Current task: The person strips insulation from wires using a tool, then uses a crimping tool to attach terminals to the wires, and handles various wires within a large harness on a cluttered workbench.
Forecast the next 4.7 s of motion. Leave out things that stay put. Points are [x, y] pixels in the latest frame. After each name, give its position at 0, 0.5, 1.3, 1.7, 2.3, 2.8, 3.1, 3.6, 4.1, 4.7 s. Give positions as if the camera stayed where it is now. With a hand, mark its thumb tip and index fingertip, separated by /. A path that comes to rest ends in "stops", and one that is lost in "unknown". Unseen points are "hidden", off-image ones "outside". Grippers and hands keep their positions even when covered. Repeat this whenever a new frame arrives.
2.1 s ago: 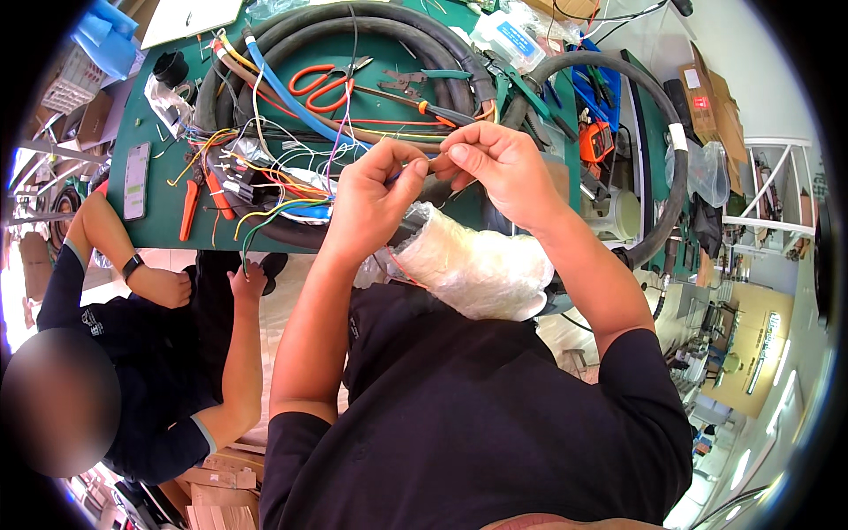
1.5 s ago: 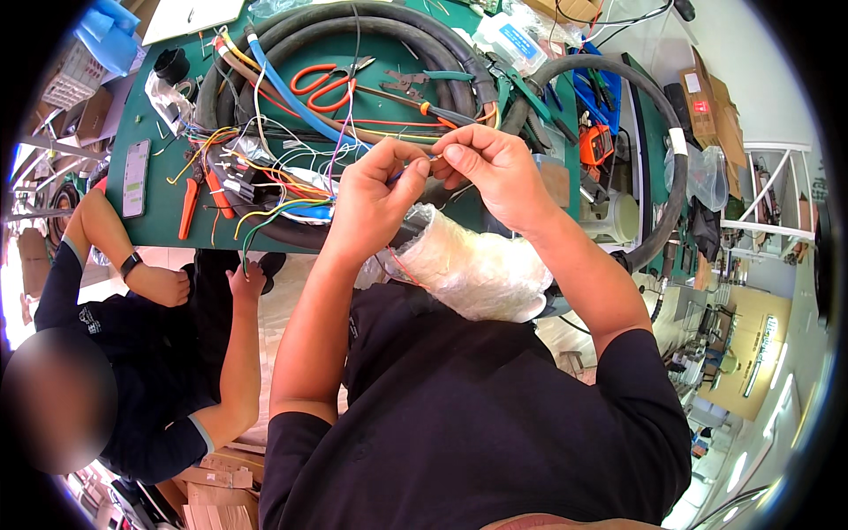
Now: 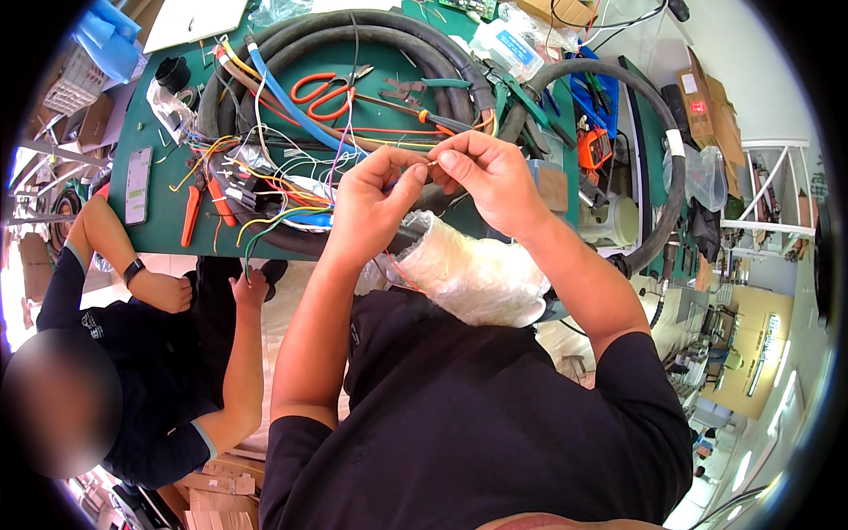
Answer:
thin wire with blue terminal: [431, 163] [430, 163] [430, 162] [430, 162] [429, 165] [426, 165] [420, 171] [416, 168] [392, 170] [382, 174]
left hand: [423, 169]/[426, 166] [422, 170]/[426, 168] [421, 172]/[426, 168] [421, 171]/[425, 168] [424, 172]/[422, 171] [421, 172]/[420, 172] [411, 177]/[411, 176] [413, 174]/[409, 177] [392, 177]/[390, 174] [382, 180]/[377, 175]
right hand: [444, 154]/[432, 156] [444, 153]/[434, 157] [443, 155]/[434, 160] [440, 155]/[434, 159] [439, 156]/[435, 160] [438, 159]/[434, 163] [435, 169]/[429, 164] [426, 173]/[419, 162] [555, 84]/[562, 78] [517, 102]/[518, 94]

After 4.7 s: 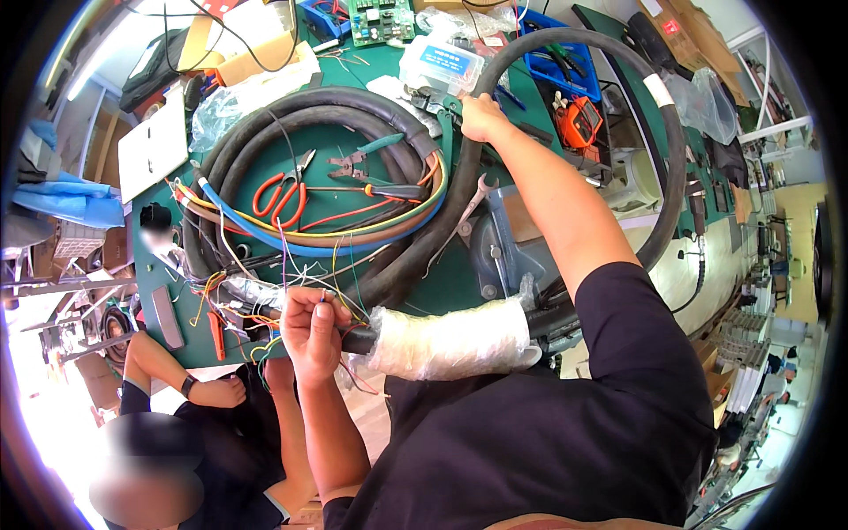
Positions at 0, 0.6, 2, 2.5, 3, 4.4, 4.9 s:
green-handled ratchet crimping tool: [457, 113] [515, 91] [480, 153] [432, 162] [440, 161] [401, 250] [389, 257]
left hand: [324, 305]/[322, 297] [324, 293]/[326, 290] [321, 293]/[325, 290] [325, 302]/[330, 296] [328, 298]/[333, 291] [334, 302]/[331, 282] [328, 303]/[324, 294]
right hand: [471, 119]/[471, 108] [539, 107]/[546, 84] [496, 166]/[501, 162] [447, 171]/[448, 133] [449, 197]/[458, 131] [440, 259]/[420, 200] [430, 263]/[404, 213]

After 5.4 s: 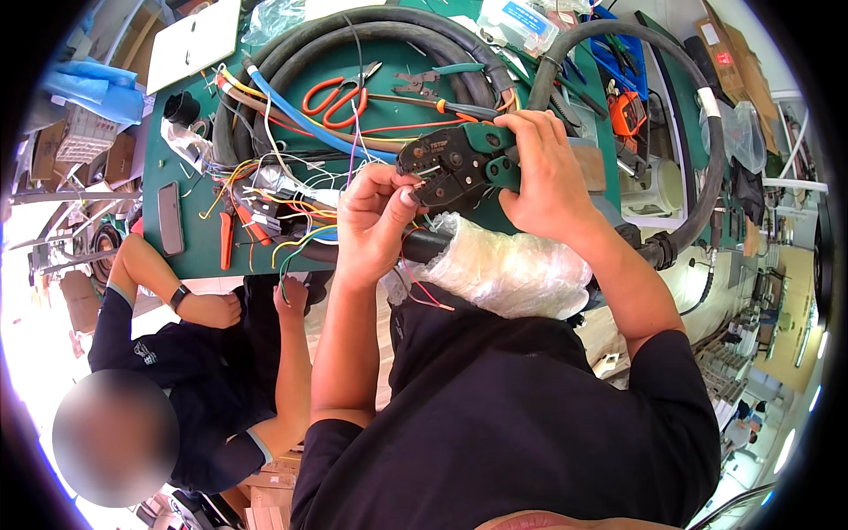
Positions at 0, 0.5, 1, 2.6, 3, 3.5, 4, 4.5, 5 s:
green-handled ratchet crimping tool: [485, 156] [487, 155] [495, 162] [512, 174] [510, 173] [505, 163] [491, 162] [488, 172] [478, 154]
thin wire with blue terminal: [416, 185] [414, 184] [418, 191] [430, 199] [427, 196] [422, 188] hidden hidden hidden
left hand: [409, 193]/[409, 183] [407, 190]/[406, 182] [415, 191]/[411, 185] [428, 199]/[423, 196] [425, 196]/[422, 195] [420, 189]/[419, 187] [464, 212]/[418, 129] [458, 205]/[427, 138] [449, 190]/[415, 129]
right hand: [508, 182]/[505, 121] [510, 178]/[508, 120] [512, 173]/[510, 125] [523, 176]/[520, 139] [526, 175]/[519, 137] [524, 169]/[512, 130] [522, 177]/[512, 137] [511, 185]/[518, 159] [511, 164]/[511, 141]

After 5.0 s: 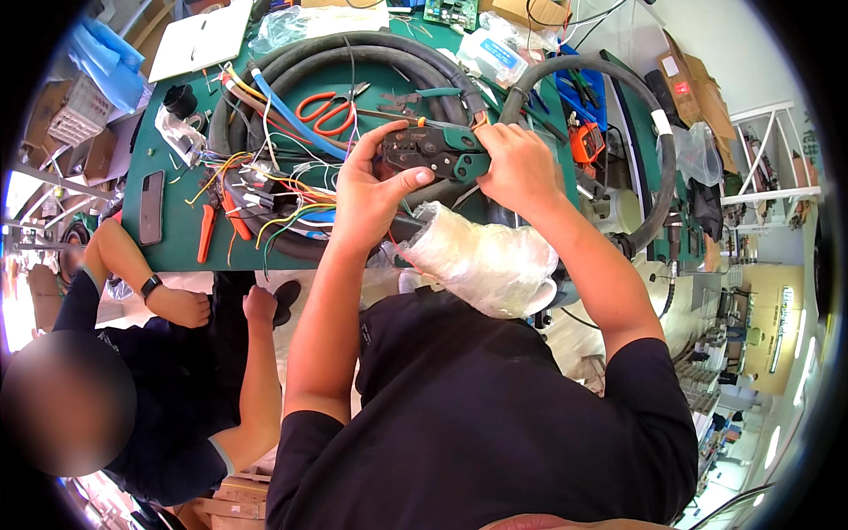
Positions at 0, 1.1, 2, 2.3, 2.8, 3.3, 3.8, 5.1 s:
green-handled ratchet crimping tool: [458, 154] [449, 151] [461, 151] [456, 153] [451, 156] [442, 158] [445, 159] [443, 175]
thin wire with blue terminal: hidden hidden [401, 171] [395, 165] [392, 167] [383, 165] [385, 159] [381, 175]
left hand: [436, 176]/[408, 127] [431, 169]/[399, 126] [406, 173]/[399, 137] [403, 169]/[392, 140] [404, 169]/[389, 141] [388, 168]/[378, 141] [388, 168]/[379, 139] [387, 178]/[384, 143]
right hand: [484, 169]/[486, 146] [470, 165]/[468, 137] [485, 170]/[481, 121] [482, 175]/[478, 126] [474, 180]/[474, 121] [471, 185]/[476, 162] [468, 192]/[472, 172] [464, 202]/[470, 183]

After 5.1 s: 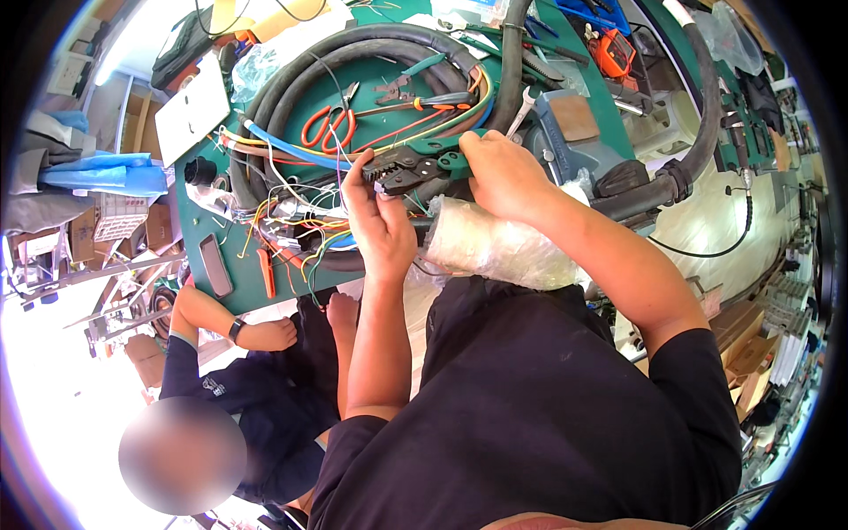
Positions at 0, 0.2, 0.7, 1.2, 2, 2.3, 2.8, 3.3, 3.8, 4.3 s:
green-handled ratchet crimping tool: [443, 160] [440, 159] [447, 140] [450, 140] [458, 140] [453, 144] [447, 147] [447, 148] [450, 145] [450, 137]
thin wire with blue terminal: [378, 187] [376, 185] [386, 176] [386, 181] [396, 180] [388, 181] [384, 182] [382, 182] [387, 181] [400, 182]
left hand: [383, 188]/[369, 155] [377, 187]/[366, 156] [379, 183]/[379, 177] [389, 185]/[382, 183] [399, 186]/[389, 185] [392, 186]/[380, 185] [384, 186]/[375, 188] [383, 186]/[376, 189] [388, 191]/[380, 190] [397, 193]/[386, 190]
right hand: [480, 176]/[478, 155] [480, 177]/[477, 156] [485, 163]/[482, 139] [490, 156]/[485, 132] [499, 142]/[471, 93] [491, 148]/[473, 104] [487, 148]/[472, 105] [495, 155]/[467, 103] [490, 158]/[469, 105] [488, 151]/[470, 91]

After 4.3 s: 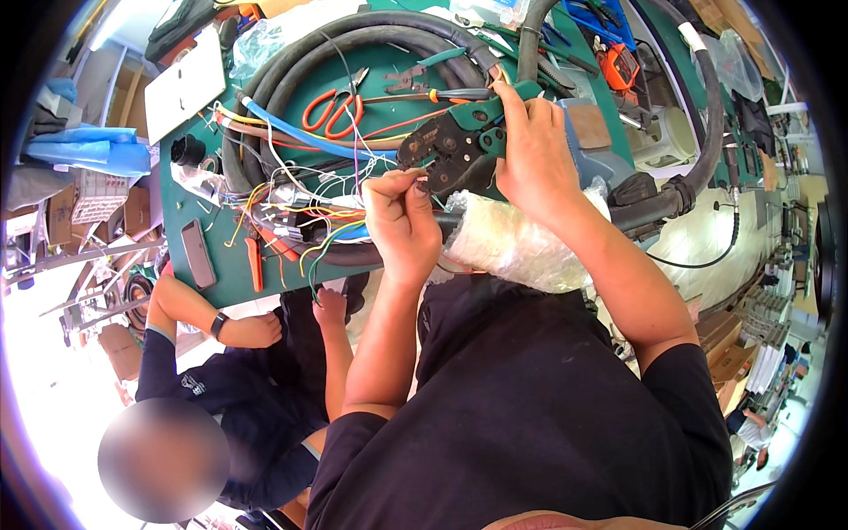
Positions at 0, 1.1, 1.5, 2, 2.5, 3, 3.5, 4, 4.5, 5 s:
green-handled ratchet crimping tool: [476, 132] [478, 136] [478, 134] [484, 141] [488, 150] [488, 148] [506, 143] [508, 170] [491, 166] [490, 164]
thin wire with blue terminal: [423, 174] [414, 172] [412, 173] [410, 170] [407, 173] [408, 172] [404, 176] [401, 181] [397, 186] [406, 184]
left hand: [418, 185]/[408, 181] [410, 177]/[402, 179] [410, 176]/[404, 180] [412, 174]/[407, 180] [413, 174]/[407, 178] [415, 173]/[409, 174] [490, 167]/[486, 97] [487, 157]/[487, 149] [438, 200]/[384, 142] [412, 191]/[416, 178]
right hand: [511, 150]/[504, 88] [518, 145]/[502, 93] [515, 135]/[502, 93] [518, 142]/[509, 107] [519, 156]/[516, 126] [517, 157]/[515, 129] [517, 148]/[524, 124] [546, 169]/[544, 152] [543, 179]/[547, 157] [542, 180]/[548, 159]

